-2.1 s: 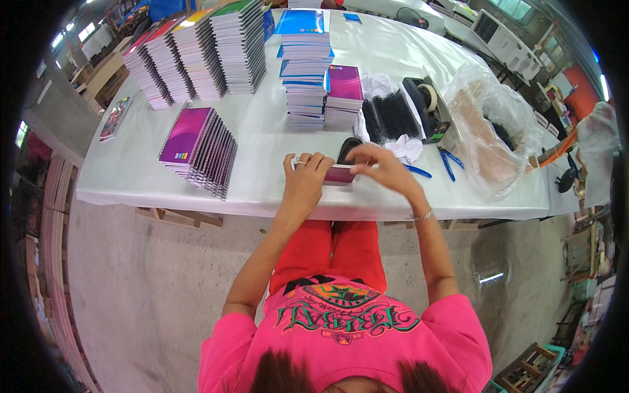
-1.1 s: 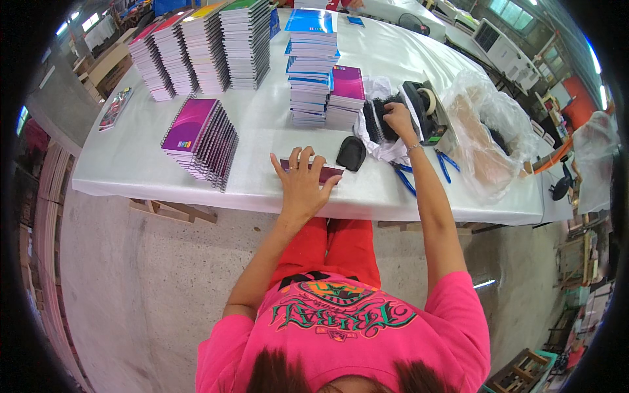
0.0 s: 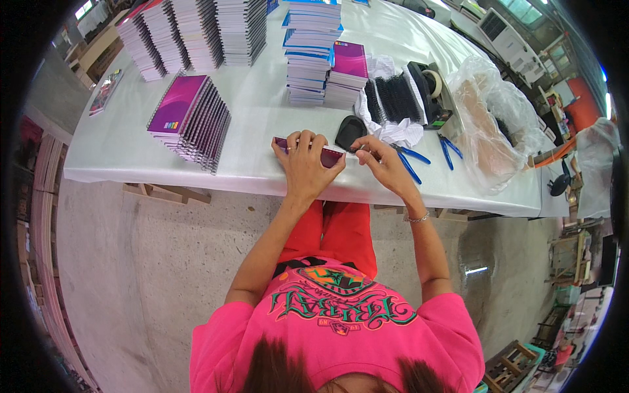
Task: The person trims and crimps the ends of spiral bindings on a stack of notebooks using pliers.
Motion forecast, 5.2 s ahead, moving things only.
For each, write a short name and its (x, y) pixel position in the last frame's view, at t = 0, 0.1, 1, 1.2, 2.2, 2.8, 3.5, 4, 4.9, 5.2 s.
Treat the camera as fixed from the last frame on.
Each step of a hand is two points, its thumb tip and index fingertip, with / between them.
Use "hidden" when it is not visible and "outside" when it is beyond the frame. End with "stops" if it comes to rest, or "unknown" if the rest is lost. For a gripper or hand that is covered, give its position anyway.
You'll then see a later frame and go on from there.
black spiral coil: (374, 157) (372, 157) (367, 146) (367, 144) (360, 178) (347, 178) (347, 170) (332, 161) (330, 139) (328, 139)
black rubber pad: (351, 133) (351, 133) (351, 133) (351, 133) (354, 145) (348, 160) (338, 149) (325, 142) (335, 125) (335, 125)
left hand: (339, 158)/(323, 146) (339, 158)/(323, 145) (330, 148)/(321, 138) (321, 145)/(308, 127) (317, 161)/(293, 130) (325, 167)/(296, 121) (319, 162)/(294, 121) (318, 163)/(297, 122) (308, 142)/(299, 129) (306, 142)/(301, 138)
right hand: (357, 155)/(354, 148) (356, 155)/(352, 150) (346, 145)/(349, 143) (343, 142)/(347, 141) (359, 165)/(361, 155) (364, 172)/(362, 162) (354, 164)/(351, 159) (335, 153)/(340, 146) (396, 156)/(410, 141) (402, 171)/(418, 157)

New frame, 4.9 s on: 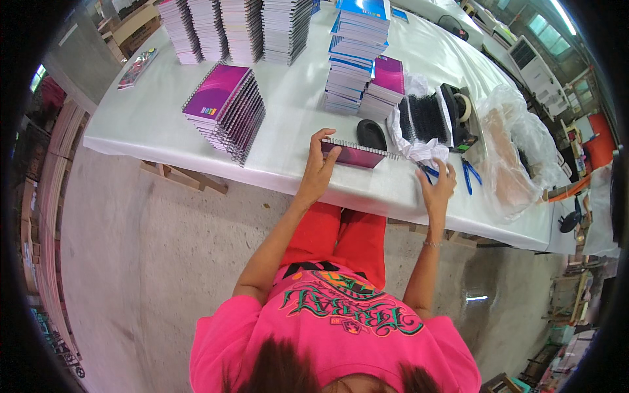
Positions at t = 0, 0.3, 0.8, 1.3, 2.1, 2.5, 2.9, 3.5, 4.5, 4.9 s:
purple notebook: (354, 154) (352, 155) (354, 155) (355, 154) (294, 99) (204, 69) (216, 93) (219, 96) (217, 88) (217, 88)
purple notebook: (388, 74) (388, 74) (388, 74) (388, 74) (388, 74) (388, 74) (388, 74) (388, 74) (391, 75) (404, 110)
black spiral coil: (361, 148) (359, 148) (361, 149) (356, 145) (287, 78) (215, 48) (234, 88) (235, 92) hidden hidden
blue-handled pliers: (428, 171) (430, 180) (359, 176) (335, 172) (422, 172) (433, 174) (434, 173) (433, 173) (439, 178) (439, 178)
left hand: (340, 148)/(332, 134) (337, 148)/(332, 143) (336, 153)/(338, 145) (328, 154)/(337, 144) (268, 101)/(264, 89) (180, 33)/(199, 20) (244, 56)/(255, 65) (251, 64)/(259, 73) (342, 121)/(352, 110) (383, 133)/(398, 118)
right hand: (420, 174)/(435, 161) (424, 190)/(441, 178) (352, 191)/(369, 166) (331, 187)/(346, 163) (418, 181)/(422, 166) (433, 181)/(438, 168) (434, 181)/(440, 168) (434, 181)/(440, 169) (398, 85)/(399, 86) (409, 123)/(412, 110)

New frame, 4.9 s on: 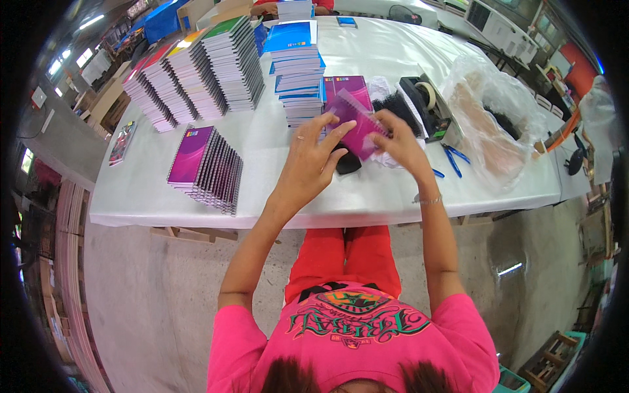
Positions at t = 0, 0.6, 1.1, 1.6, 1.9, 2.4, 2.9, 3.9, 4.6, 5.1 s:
purple notebook: (356, 125) (317, 194) (322, 194) (322, 193) (322, 192) (319, 194) (323, 191) (318, 190) (310, 187) (302, 188)
black spiral coil: hidden hidden hidden hidden hidden (390, 98) (369, 180) (370, 184) (363, 179) (356, 193)
left hand: (343, 153)/(353, 134) (305, 190)/(313, 182) (345, 200)/(324, 184) (345, 192)/(324, 183) (345, 192)/(326, 181) (344, 192)/(325, 183) (345, 190)/(326, 183) (336, 187)/(324, 179) (321, 185)/(296, 171) (313, 188)/(287, 174)
right hand: (372, 132)/(371, 119) (391, 115)/(398, 105) (391, 117)/(394, 101) (397, 113)/(399, 105) (398, 112)/(400, 103) (401, 103)/(399, 96) (363, 184)/(359, 174) (350, 184)/(351, 178) (336, 183)/(337, 176) (352, 171)/(344, 156)

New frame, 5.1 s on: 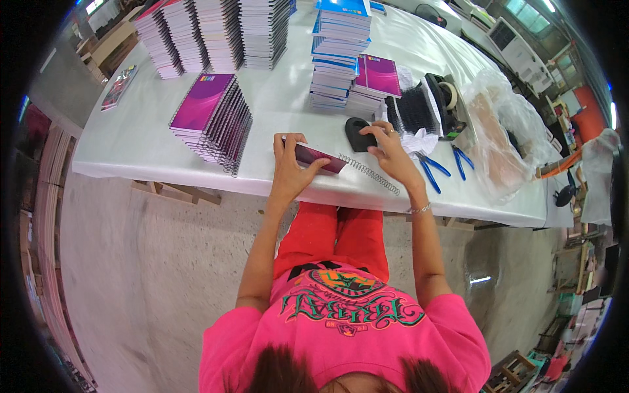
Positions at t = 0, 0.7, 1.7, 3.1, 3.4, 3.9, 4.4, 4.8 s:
purple notebook: (318, 158) (326, 158) (330, 160) (330, 158) (336, 154) (341, 152) (339, 159) (339, 160)
black spiral coil: (370, 174) (373, 180) (364, 177) (341, 158) (340, 146) (346, 144) (345, 150) (343, 151)
black rubber pad: (360, 134) (355, 139) (356, 158) (327, 142) (341, 131) (346, 134) stops
blue-handled pliers: (430, 169) (430, 169) (430, 169) (430, 169) (430, 169) (430, 172) (324, 181) (323, 184)
left hand: (326, 161)/(302, 140) (333, 165)/(311, 138) (338, 167)/(307, 120) (334, 167)/(315, 127) (332, 154)/(313, 130) (322, 148)/(321, 141) (315, 163)/(320, 152) (310, 169)/(318, 155)
right hand: (368, 152)/(363, 135) (357, 159)/(362, 143) (373, 164)/(373, 161) (343, 152)/(345, 147) (359, 135)/(368, 119) (421, 177)/(431, 164) (324, 194)/(331, 170) (323, 195)/(329, 173)

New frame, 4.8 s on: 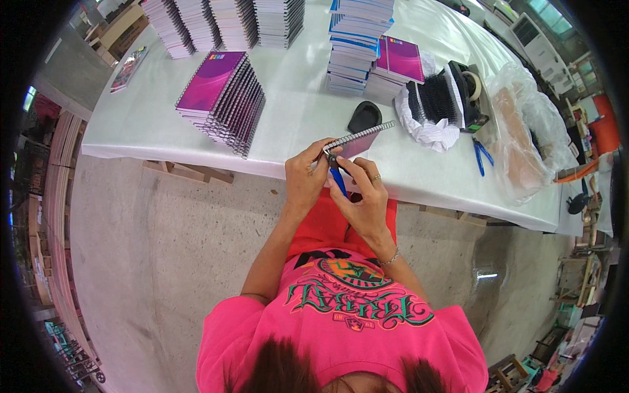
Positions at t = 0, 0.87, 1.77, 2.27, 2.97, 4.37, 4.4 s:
purple notebook: (354, 144) (205, 64) (207, 80) stops
purple notebook: (399, 58) (399, 58) (397, 57) (373, 151) (337, 144) stops
black spiral coil: (359, 136) (189, 41) (188, 78) stops
blue-handled pliers: (336, 171) (444, 156) (445, 163) stops
left hand: (323, 153)/(332, 138) (180, 66)/(170, 61) (181, 102)/(163, 102) (357, 139)/(368, 128) (323, 146)/(332, 133) (364, 147)/(342, 131) (365, 148)/(343, 131)
right hand: (335, 181)/(343, 158) (441, 158)/(446, 147) (417, 67)/(414, 72) (389, 147)/(387, 133) (424, 94)/(426, 87) (379, 147)/(374, 138) (379, 145)/(374, 137)

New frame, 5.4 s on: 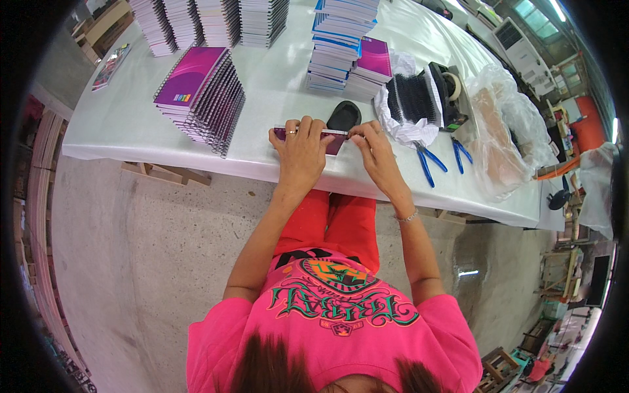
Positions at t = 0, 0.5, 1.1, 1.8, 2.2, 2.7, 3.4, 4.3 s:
purple notebook: (320, 141) (316, 140) (304, 142) (308, 145) (311, 144) (315, 149) (319, 150) (333, 135)
black spiral coil: (371, 140) (367, 139) (357, 161) (355, 170) (341, 161) (336, 158) (333, 152) (340, 127)
black rubber pad: (344, 116) (344, 116) (343, 119) (344, 130) (339, 138) (334, 137) (318, 128) (344, 110)
left hand: (331, 138)/(322, 130) (312, 137)/(299, 117) (305, 145)/(287, 123) (315, 155)/(293, 120) (320, 155)/(288, 106) (322, 160)/(297, 108) (326, 160)/(306, 109) (315, 128)/(313, 122)
right hand: (354, 140)/(354, 134) (348, 134)/(351, 129) (348, 135)/(352, 121) (352, 147)/(350, 143) (354, 148)/(356, 149) (347, 135)/(346, 137) (328, 137)/(332, 131) (421, 160)/(430, 151)

